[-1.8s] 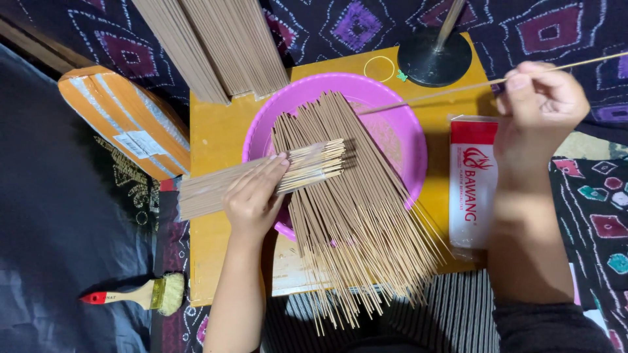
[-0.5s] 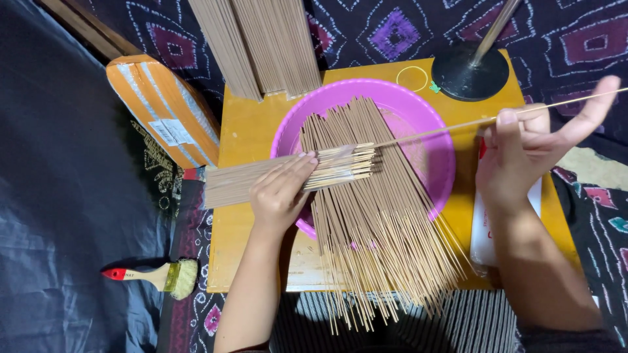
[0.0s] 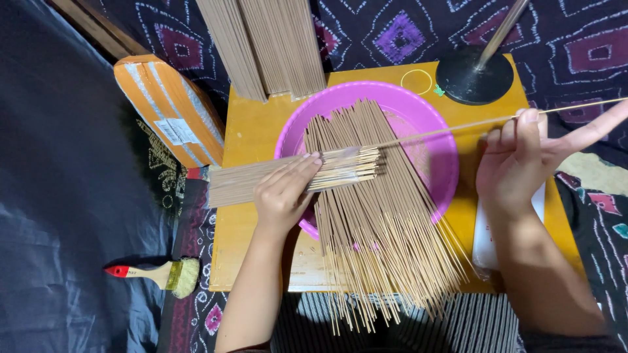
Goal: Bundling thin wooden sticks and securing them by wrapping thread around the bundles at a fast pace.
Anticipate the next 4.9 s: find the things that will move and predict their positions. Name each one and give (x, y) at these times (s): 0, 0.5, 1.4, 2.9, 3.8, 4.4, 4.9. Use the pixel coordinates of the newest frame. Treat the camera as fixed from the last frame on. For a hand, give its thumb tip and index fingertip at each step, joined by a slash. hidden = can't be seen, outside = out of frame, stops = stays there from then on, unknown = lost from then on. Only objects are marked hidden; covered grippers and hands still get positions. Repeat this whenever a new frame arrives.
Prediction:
clear packet of incense sticks: (295, 176) (295, 177) (296, 178) (287, 183) (290, 209) stops
thin incense stick: (502, 121) (476, 126) (393, 153) hidden hidden hidden hidden
left hand: (316, 174)/(319, 162) (316, 175)/(319, 161) (320, 174)/(329, 165) (305, 191)/(316, 165) (319, 213)/(322, 200) (317, 213)/(322, 200) (302, 222)/(319, 198)
right hand: (524, 114)/(624, 113) (498, 118)/(579, 113) (419, 154)/(424, 142) (455, 263)/(449, 248) unknown

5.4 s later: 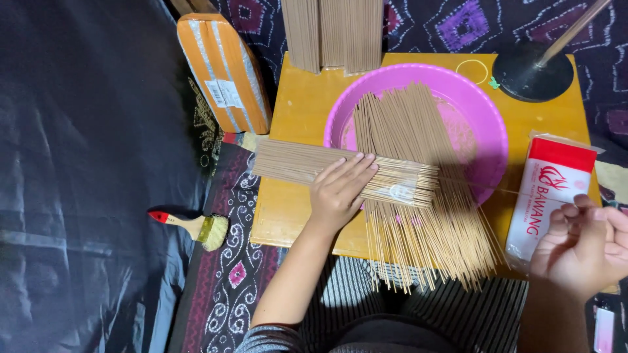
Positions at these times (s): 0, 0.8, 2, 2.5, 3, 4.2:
thin incense stick: hidden hidden (570, 205) (559, 216) (551, 223) (444, 202)
left hand: (359, 178)/(376, 167) (362, 182)/(377, 170) (356, 181)/(379, 171) (372, 182)/(385, 173) (371, 185)/(384, 173) (364, 182)/(379, 174)
right hand: (594, 209)/(600, 216) (449, 221)/(439, 191) outside unknown

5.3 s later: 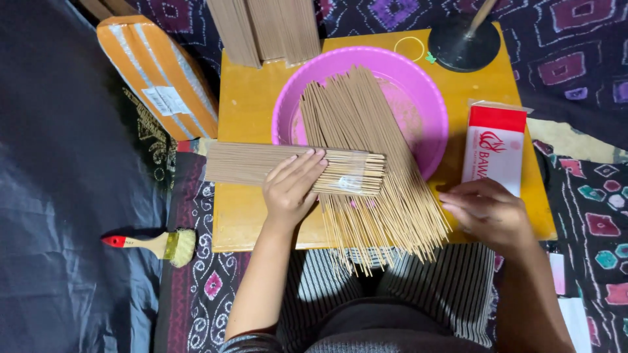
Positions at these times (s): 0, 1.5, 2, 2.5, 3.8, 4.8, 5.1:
thin incense stick: hidden (502, 183) (533, 169) (496, 181) (387, 180) hidden hidden
left hand: (310, 176)/(325, 162) (314, 177)/(327, 163) (323, 176)/(330, 166) (311, 179)/(326, 165) stops
right hand: (449, 210)/(445, 197) outside/(607, 195) (600, 202)/(604, 207) (605, 199)/(598, 209) (411, 214)/(396, 180) (445, 211)/(446, 200) (441, 209)/(440, 207)

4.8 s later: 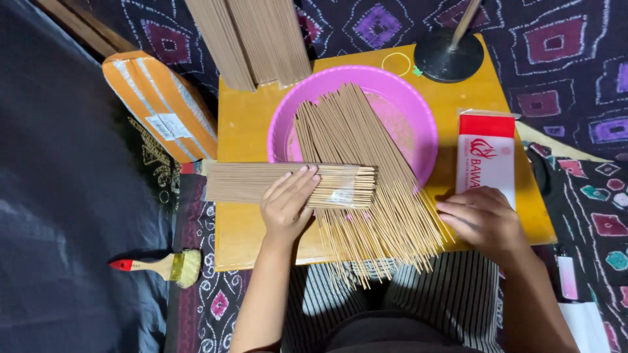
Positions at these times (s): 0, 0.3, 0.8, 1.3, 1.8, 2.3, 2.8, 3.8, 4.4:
thin incense stick: hidden (419, 189) (481, 158) (494, 188) (487, 183) (476, 185) (465, 180) (385, 186) hidden
right hand: (441, 218)/(440, 207) (436, 217)/(435, 214) (569, 190)/(559, 194) (625, 207)/(613, 218) (579, 187)/(563, 186) (532, 189)/(580, 191) (546, 187)/(526, 195) (417, 207)/(409, 187) (444, 205)/(435, 188)

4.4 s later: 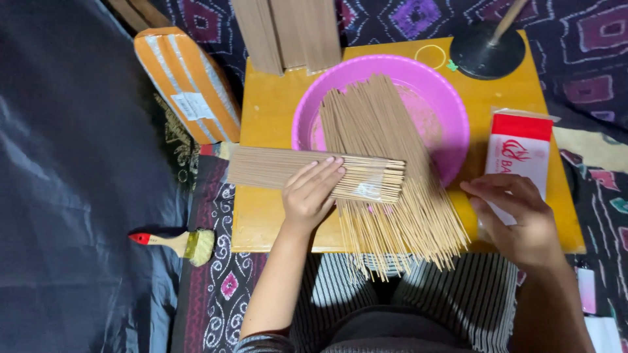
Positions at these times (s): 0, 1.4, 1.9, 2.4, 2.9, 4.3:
thin incense stick: hidden hidden (533, 196) (482, 203) (422, 190) hidden

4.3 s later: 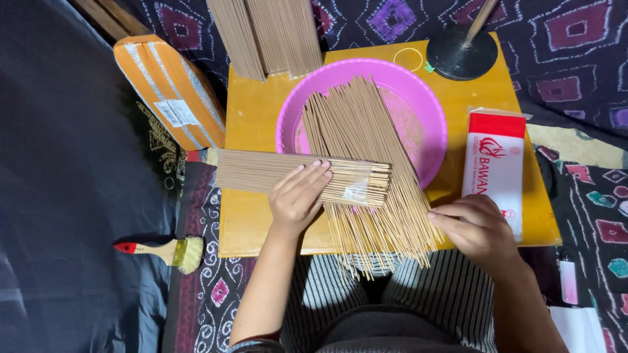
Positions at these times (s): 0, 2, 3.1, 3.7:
thin incense stick: (416, 183) (502, 187) (395, 186) hidden
right hand: (435, 219)/(430, 218) (597, 218)/(580, 216) (412, 197)/(404, 188) (410, 197)/(407, 189)

